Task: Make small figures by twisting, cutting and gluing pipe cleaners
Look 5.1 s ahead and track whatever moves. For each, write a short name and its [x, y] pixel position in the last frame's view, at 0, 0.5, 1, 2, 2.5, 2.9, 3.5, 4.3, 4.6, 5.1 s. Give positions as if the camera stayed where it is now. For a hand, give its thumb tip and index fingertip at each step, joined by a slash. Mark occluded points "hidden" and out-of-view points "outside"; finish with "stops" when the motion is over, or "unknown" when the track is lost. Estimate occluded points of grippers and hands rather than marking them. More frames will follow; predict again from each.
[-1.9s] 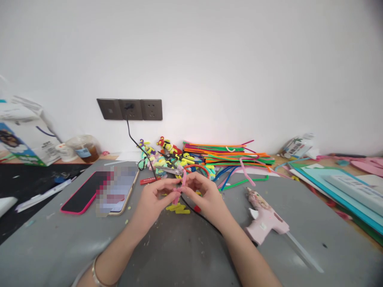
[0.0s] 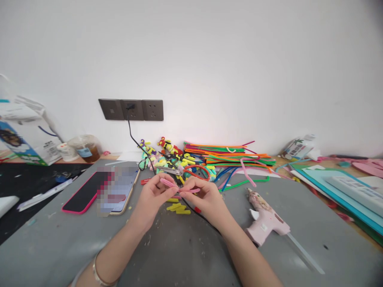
pink pipe cleaner piece: [178, 189] [180, 193] [183, 206] [184, 192] [184, 188] [184, 190] [183, 198] [178, 189] stops
left hand: [178, 185]/[172, 184] [182, 191]/[170, 184] [191, 215]/[172, 199] [186, 198]/[189, 213] [183, 194]/[186, 210] [183, 196]/[185, 212] [184, 191]/[182, 213] [181, 189]/[176, 209] [181, 190]/[177, 211] [181, 193]/[185, 223]
right hand: [177, 192]/[182, 197] [185, 191]/[188, 189] [180, 204]/[182, 204] [184, 188]/[188, 188] [187, 182]/[189, 185] [186, 184]/[190, 186] [185, 188]/[187, 190] [183, 187]/[180, 190] [182, 188]/[179, 191] [181, 190]/[180, 193]

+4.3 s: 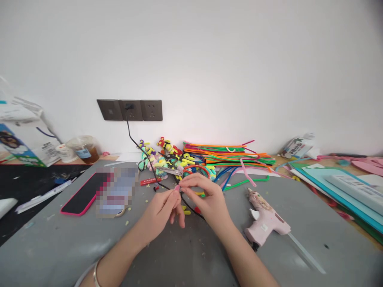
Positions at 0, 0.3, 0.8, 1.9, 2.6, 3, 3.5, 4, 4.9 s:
left hand: [181, 189]/[176, 209] [181, 190]/[177, 211] [180, 193]/[185, 224] [177, 190]/[182, 205] [179, 195]/[180, 216] [181, 195]/[178, 214] [179, 196]/[177, 213] [181, 199]/[172, 214] [180, 193]/[178, 192]
right hand: [182, 187]/[180, 190] [182, 188]/[179, 192] [181, 190]/[180, 193] [186, 182]/[187, 183] [187, 181]/[188, 186] [187, 180]/[188, 187] [188, 179]/[191, 187] stops

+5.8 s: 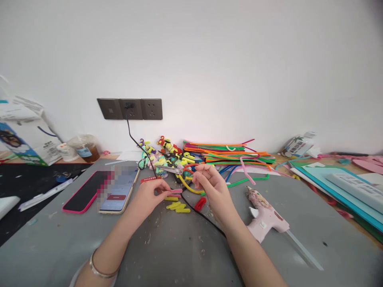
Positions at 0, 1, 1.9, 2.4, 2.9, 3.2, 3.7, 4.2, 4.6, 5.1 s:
pink hot glue gun: [266, 217] [266, 217] [268, 217] [333, 233] [222, 186] [234, 184] [218, 187] [224, 191] [225, 196] [200, 209]
short yellow pipe cleaner piece: hidden [174, 188] [184, 193] [184, 192] [180, 183] [179, 183] [195, 202] [198, 207] [197, 207] hidden
left hand: [172, 190]/[172, 195] [175, 188]/[172, 184] [182, 193]/[177, 195] [179, 190]/[177, 192] [176, 187]/[171, 188] [174, 187]/[171, 188] [188, 204]/[179, 200] [188, 207]/[184, 208] [186, 204]/[183, 203] [165, 185]/[165, 190]
right hand: [197, 172]/[197, 171] [234, 194]/[230, 194] [247, 223]/[241, 226] [277, 240]/[266, 237] [235, 221]/[228, 218] [232, 211]/[231, 201] [202, 202]/[204, 208] [201, 206]/[203, 206] [205, 203]/[204, 206] [211, 206]/[204, 206]

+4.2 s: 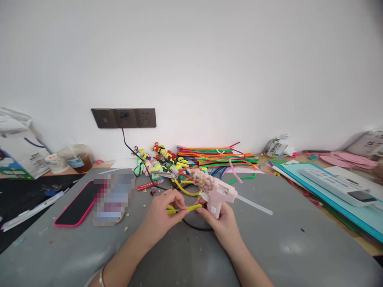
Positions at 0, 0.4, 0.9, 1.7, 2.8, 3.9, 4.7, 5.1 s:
pink hot glue gun: [215, 190] [217, 194] [196, 208] [189, 213] [184, 219] [210, 194] [209, 208] [209, 219]
left hand: [185, 209]/[181, 210] [183, 206]/[180, 205] [163, 189]/[163, 193] [170, 194]/[172, 196] [155, 182]/[156, 184] [110, 170]/[107, 167] [103, 165]/[106, 167] [157, 185]/[158, 188]
right hand: [197, 206]/[199, 206] [200, 203]/[200, 206] [206, 206]/[199, 207] [202, 209]/[196, 209] [201, 210]/[196, 213] [206, 201]/[203, 200] unknown

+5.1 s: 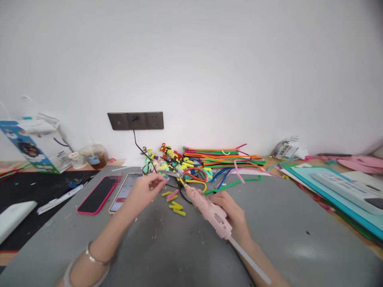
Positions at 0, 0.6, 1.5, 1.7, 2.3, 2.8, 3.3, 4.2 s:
pink hot glue gun: [209, 211] [209, 229] [217, 221] [225, 203] [228, 181] [227, 182] [220, 181] [220, 181]
short yellow pipe cleaner piece: hidden [202, 204] [204, 204] [204, 204] [193, 193] [195, 197] [201, 205] [201, 201]
left hand: [164, 181]/[164, 184] [194, 212]/[197, 214] unknown
right hand: [213, 205]/[208, 207] [213, 213]/[203, 210] [214, 209]/[208, 212] [208, 202]/[208, 205] [216, 194]/[217, 207] [213, 195]/[215, 205] [205, 200]/[209, 199] [205, 200]/[210, 199]

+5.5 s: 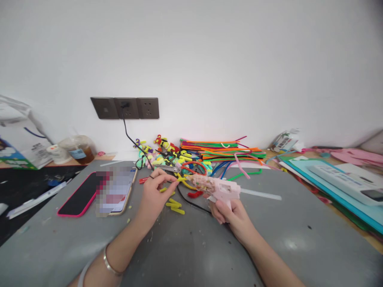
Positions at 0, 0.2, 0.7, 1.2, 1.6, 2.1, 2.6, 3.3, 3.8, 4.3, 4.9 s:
pink hot glue gun: [219, 191] [216, 192] [214, 192] [214, 193] [216, 191] [218, 190] [220, 188] [276, 200] [272, 205] [269, 208] [269, 208]
short yellow pipe cleaner piece: [183, 179] [183, 180] [184, 182] [184, 181] [183, 180] [182, 179] [181, 177] [179, 175] [179, 175] [174, 171] [174, 170]
left hand: [176, 181]/[176, 183] [177, 183]/[177, 184] [177, 183]/[178, 185] [178, 183]/[178, 185] [178, 181]/[177, 184] [176, 181]/[176, 183] [173, 180]/[174, 182] [173, 178]/[173, 181] [172, 178]/[172, 181] [168, 174]/[168, 178] [167, 173]/[167, 176]
right hand: [215, 200]/[220, 221] [212, 202]/[215, 217] [209, 203]/[213, 218] [211, 202]/[207, 211] [212, 201]/[205, 206] [213, 199]/[206, 205] [216, 196]/[210, 207] [258, 198]/[257, 196] [279, 214]/[266, 206] unknown

